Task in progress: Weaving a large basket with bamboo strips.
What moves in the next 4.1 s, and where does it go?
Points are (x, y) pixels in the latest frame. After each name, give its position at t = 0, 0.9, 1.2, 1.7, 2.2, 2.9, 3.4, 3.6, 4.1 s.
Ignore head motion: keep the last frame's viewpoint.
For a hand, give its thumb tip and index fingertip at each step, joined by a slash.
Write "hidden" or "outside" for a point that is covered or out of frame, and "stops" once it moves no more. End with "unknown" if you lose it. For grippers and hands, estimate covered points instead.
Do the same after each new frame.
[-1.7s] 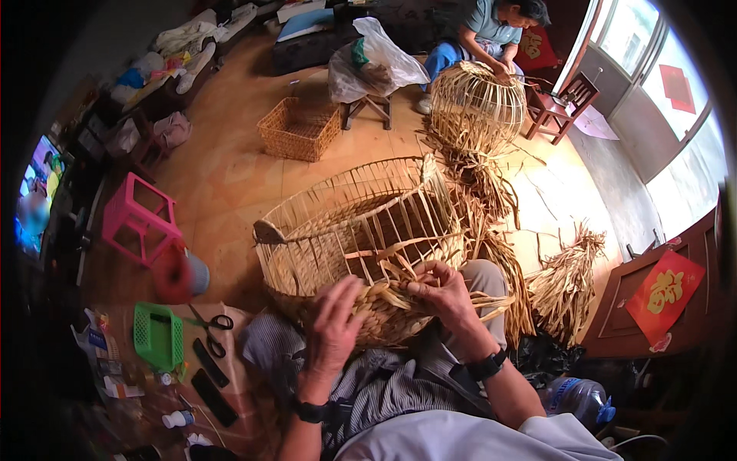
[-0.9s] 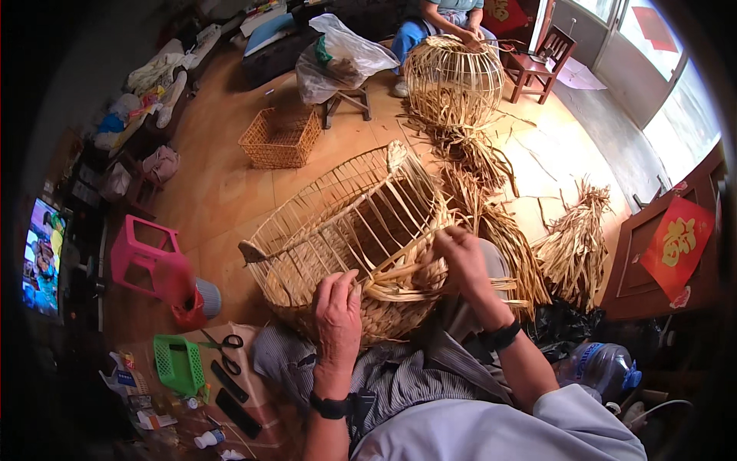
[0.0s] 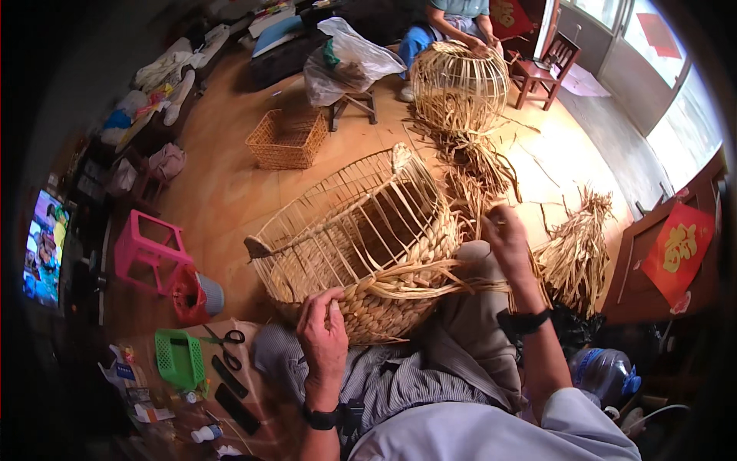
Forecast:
bunch of straw weaving strands: (415, 279) (429, 285) (426, 279) (438, 278) (444, 277) (444, 275) (421, 274) (420, 277) (418, 287)
left hand: (333, 305)/(337, 292) (385, 312)/(380, 299) (367, 284)/(360, 263) (370, 281)/(356, 255) (367, 280)/(361, 266) (359, 284)/(362, 276) (368, 276)/(370, 270) (370, 279)/(367, 272) (368, 299)/(375, 278)
right hand: (481, 224)/(485, 217) (397, 314)/(396, 301) (394, 267)/(397, 260) (366, 280)/(375, 259) (379, 276)/(385, 266) (389, 289)/(388, 276) (402, 299)/(402, 281) (415, 305)/(415, 292) (401, 314)/(398, 324)

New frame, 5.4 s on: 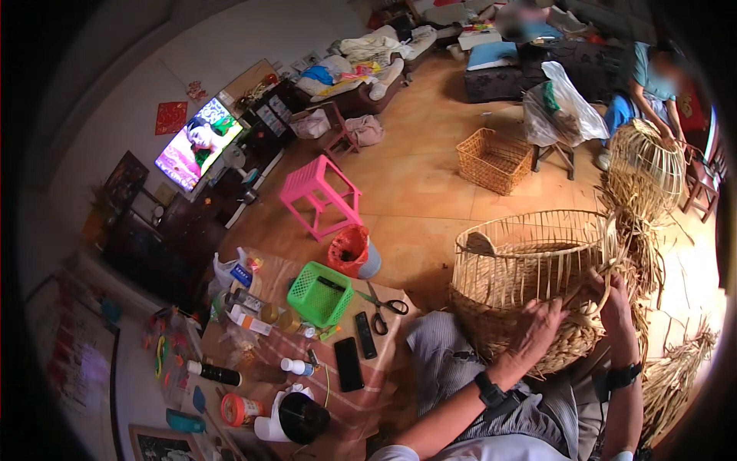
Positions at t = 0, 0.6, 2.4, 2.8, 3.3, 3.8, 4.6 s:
bunch of straw weaving strands: (590, 304) (560, 285) (571, 303) (574, 301) (555, 302) (556, 328) (575, 341)
left hand: (558, 314)/(555, 307) (559, 324)/(553, 310) (570, 306)/(563, 308) (568, 307)/(559, 312) (534, 314)/(529, 314) stops
right hand: (594, 270)/(590, 277) (570, 278)/(573, 274) (586, 327)/(597, 317) (588, 300)/(591, 303) (563, 314)/(569, 315) (554, 338)/(557, 336) (656, 340)/(650, 343)

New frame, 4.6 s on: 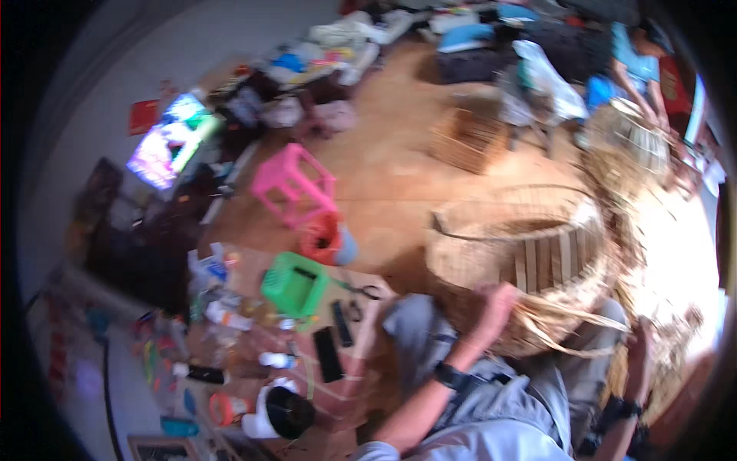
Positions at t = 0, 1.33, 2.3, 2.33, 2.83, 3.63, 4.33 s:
bunch of straw weaving strands: (558, 322) (562, 321) (568, 327) (569, 327) (575, 329) (566, 322) (564, 322)
left hand: (514, 293)/(510, 297) (518, 301)/(522, 297) (525, 300)/(528, 297) (525, 300)/(528, 297) (524, 295)/(523, 284) stops
right hand: (644, 319)/(637, 321) (550, 324)/(550, 319) (527, 325)/(531, 305) (528, 321)/(531, 303) (530, 314)/(529, 302) (532, 323)/(532, 313) (512, 314)/(511, 315)

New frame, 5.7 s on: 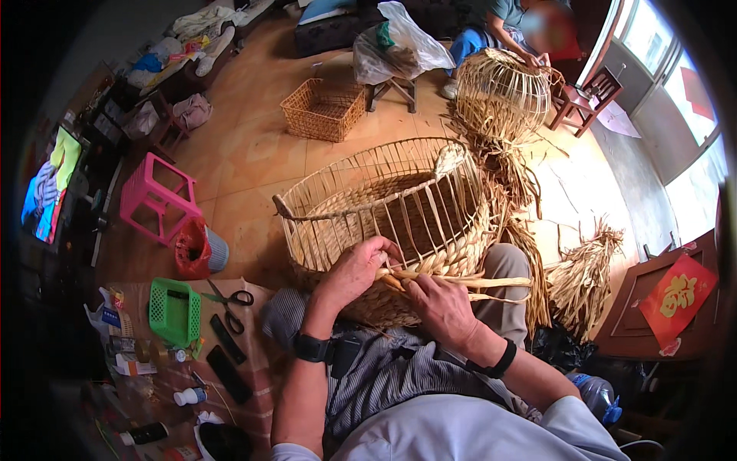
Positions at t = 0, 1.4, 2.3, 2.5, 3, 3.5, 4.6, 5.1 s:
bunch of straw weaving strands: (449, 281) (444, 281) (469, 270) (475, 278) (479, 288) (482, 288) (482, 281) (476, 277)
left hand: (386, 256)/(392, 257) (395, 268)/(397, 260) (399, 255)/(399, 247) (401, 256)/(399, 251) (403, 265)/(404, 257) (401, 262)/(400, 255) (398, 253)/(402, 255) (397, 256)/(403, 254)
right hand: (409, 305)/(407, 291) (393, 307)/(387, 283) (415, 265)/(413, 259) (414, 268)/(420, 264) (411, 268)/(419, 267) (423, 270)/(420, 267) (416, 265)/(422, 265) (413, 274)/(405, 259)

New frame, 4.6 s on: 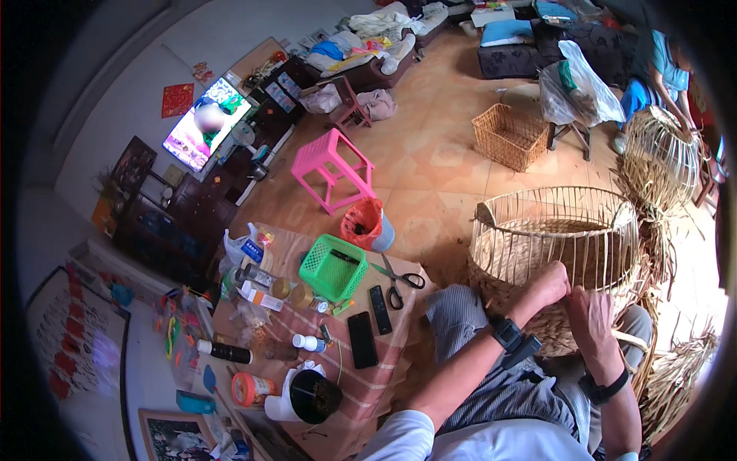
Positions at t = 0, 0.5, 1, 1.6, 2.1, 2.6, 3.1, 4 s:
large oval woven basket: (554, 265) (555, 265) (559, 261) (568, 258) (563, 258) (556, 267) (552, 266) (545, 265)
bunch of straw weaving strands: (615, 332) (611, 328) (611, 328) (591, 336) (581, 335) (583, 333) (585, 328) (588, 324)
left hand: (561, 286)/(563, 289) (559, 288)/(563, 289) (564, 293)/(560, 293) (552, 288)/(553, 291) (554, 284)/(552, 277) (563, 281)/(570, 260) (571, 278)/(574, 252) (577, 271)/(574, 243)
right hand: (573, 300)/(578, 301) (567, 308)/(566, 293) (573, 307)/(573, 302) (568, 336)/(571, 329) (560, 359)/(563, 353) (600, 249)/(600, 244) (573, 240)/(565, 238) (594, 224)/(586, 227)

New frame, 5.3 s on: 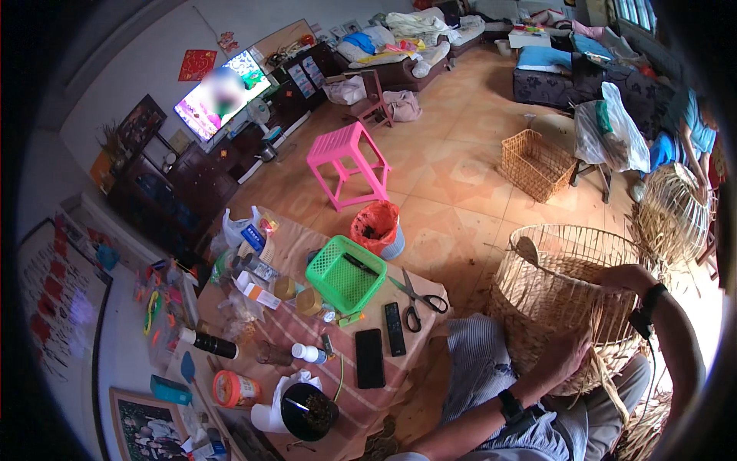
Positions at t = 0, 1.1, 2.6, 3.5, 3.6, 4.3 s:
large oval woven basket: (568, 307) (571, 310) (581, 308) (593, 305) stops
bunch of straw weaving strands: (599, 357) (594, 341) (598, 379) (598, 392) stops
left hand: (587, 342)/(584, 339) (588, 341)/(583, 339) (581, 334)/(581, 324) (570, 348)/(580, 336) (572, 348)/(582, 335) (567, 353)/(572, 344)
right hand: (598, 287)/(595, 285) (611, 233)/(609, 223) (591, 371)/(592, 361) (578, 379)/(590, 348) (577, 379)/(590, 347) (585, 371)/(595, 351)

